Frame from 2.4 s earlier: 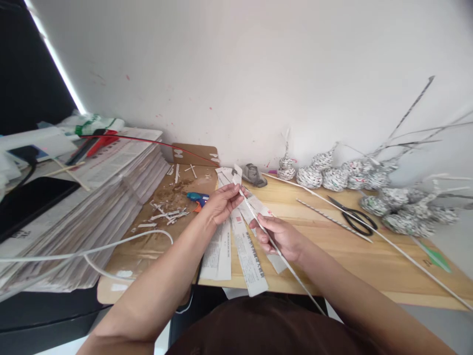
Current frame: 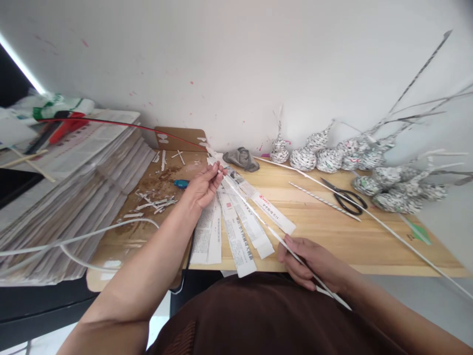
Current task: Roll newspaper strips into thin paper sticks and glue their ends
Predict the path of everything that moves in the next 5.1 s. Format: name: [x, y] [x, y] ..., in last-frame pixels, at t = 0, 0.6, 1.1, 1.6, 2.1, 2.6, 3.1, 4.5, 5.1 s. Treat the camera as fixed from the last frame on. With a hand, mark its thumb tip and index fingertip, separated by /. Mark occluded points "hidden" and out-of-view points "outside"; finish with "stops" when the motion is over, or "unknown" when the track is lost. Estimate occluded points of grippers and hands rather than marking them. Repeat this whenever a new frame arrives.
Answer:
rolled white newspaper stick: [278, 238] [277, 238] [270, 230] [273, 229] [270, 230] [266, 230] [275, 227] [266, 222] [264, 219]
right hand: [284, 236]/[281, 255] [285, 235]/[279, 257] [264, 225]/[261, 236] [270, 222]/[271, 240] [266, 218]/[267, 235] [263, 220]/[264, 237] [275, 235]/[279, 244] [263, 225]/[271, 233] [259, 218]/[263, 221]

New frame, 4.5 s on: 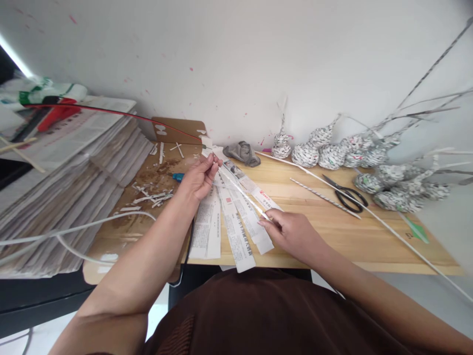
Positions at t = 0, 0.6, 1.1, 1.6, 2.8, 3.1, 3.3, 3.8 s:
right hand: [263, 221]/[272, 230] [260, 215]/[263, 217] [258, 212]/[264, 219] [262, 212]/[259, 229] [264, 217]/[266, 232] [266, 221]/[268, 237] [268, 220]/[272, 238] [266, 225]/[270, 233]

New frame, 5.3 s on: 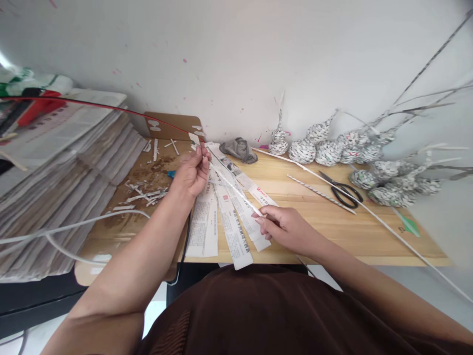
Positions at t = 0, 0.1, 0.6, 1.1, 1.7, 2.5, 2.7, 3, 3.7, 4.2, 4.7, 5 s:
rolled white newspaper stick: [261, 215] [260, 215] [259, 214] [256, 209] [259, 218] [264, 230] [258, 217] [258, 218] [259, 219] [260, 219] [258, 219] [260, 223]
left hand: [200, 150]/[203, 146] [200, 150]/[203, 146] [201, 150]/[203, 147] [201, 150]/[204, 147] [204, 149]/[207, 149] [206, 149]/[209, 151] stops
right hand: [259, 219]/[263, 229] [256, 217]/[265, 227] [255, 214]/[259, 218] [252, 208]/[253, 216] [247, 203]/[249, 216] [246, 207]/[247, 221] [242, 207]/[248, 215] [246, 202]/[246, 214] [246, 200]/[252, 216] [244, 193]/[250, 210] [237, 188]/[242, 203] [234, 193]/[239, 202]

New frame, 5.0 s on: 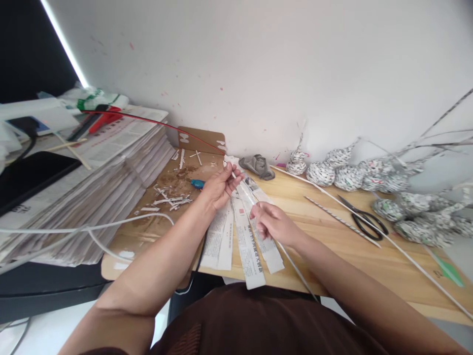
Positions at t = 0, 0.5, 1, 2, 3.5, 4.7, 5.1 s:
rolled white newspaper stick: [278, 243] [276, 243] [277, 241] [278, 240] [275, 239] [280, 242] [259, 259]
left hand: [232, 164]/[236, 168] [233, 166]/[236, 169] [233, 165]/[237, 168] [232, 164]/[235, 166] [228, 164]/[233, 167] [240, 168]/[246, 171] [221, 197]/[226, 195]
right hand: [253, 208]/[257, 218] [255, 203]/[256, 216] [252, 201]/[259, 214] [252, 197]/[252, 209] [245, 198]/[246, 209] [254, 197]/[256, 211] [234, 220]/[232, 228]

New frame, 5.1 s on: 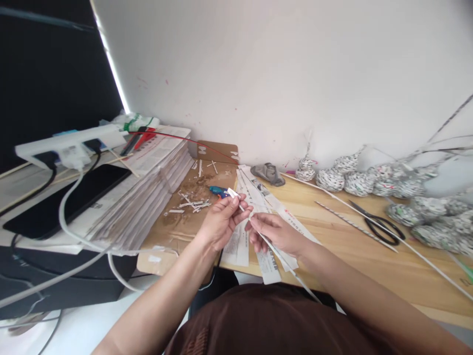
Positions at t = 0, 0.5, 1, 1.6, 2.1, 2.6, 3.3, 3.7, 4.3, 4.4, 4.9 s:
rolled white newspaper stick: [276, 252] [262, 260] [257, 259] [243, 266] [232, 263] [233, 266] [232, 263] [231, 263] stops
blue hot glue gun: [220, 191] [220, 191] [220, 191] [221, 196] [235, 195] [251, 208] [249, 209] [243, 206] [251, 198] [244, 192] [223, 188]
left hand: [240, 199]/[244, 197] [233, 217]/[236, 211] [232, 219]/[232, 218] [211, 226]/[210, 226] [199, 222]/[199, 218] [204, 219]/[205, 213] [202, 217]/[201, 211] [202, 219]/[200, 212] [193, 218]/[190, 213] [193, 218]/[189, 214] [199, 224]/[198, 220]
right hand: [252, 219]/[250, 227] [235, 218]/[234, 219] [235, 219]/[233, 221] [217, 205]/[227, 211] [234, 206]/[229, 207] [250, 225]/[254, 239] [246, 227]/[250, 238] [239, 222]/[245, 235] [246, 211]/[251, 222] [242, 201]/[244, 213] [219, 187]/[220, 205]

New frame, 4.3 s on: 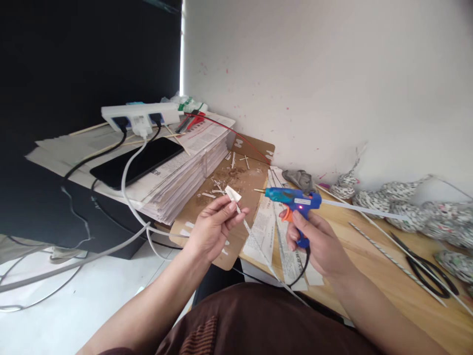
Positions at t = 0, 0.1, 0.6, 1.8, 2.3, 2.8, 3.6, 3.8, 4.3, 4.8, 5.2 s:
rolled white newspaper stick: [265, 258] [265, 259] [268, 261] [331, 281] [346, 286] [350, 290] [352, 293] [355, 296] [343, 282] [341, 283] [330, 275]
blue hot glue gun: [297, 201] [287, 194] [257, 185] [256, 192] stops
left hand: [237, 205]/[233, 200] [237, 205]/[233, 201] [242, 213]/[240, 209] [298, 230]/[292, 228] [315, 238]/[310, 236] [319, 238]/[312, 238] [319, 238]/[312, 237] [321, 241]/[316, 240] [314, 240]/[306, 235] [312, 239]/[307, 237] [301, 233]/[298, 227]
right hand: [292, 213]/[292, 225] [286, 202]/[283, 214] [254, 182]/[251, 201] [310, 247]/[302, 263] [325, 258]/[315, 272] [330, 261]/[320, 278] [335, 264]/[321, 278] [337, 265]/[329, 288] [328, 263]/[320, 273] [322, 264]/[322, 280] [311, 256]/[304, 269]

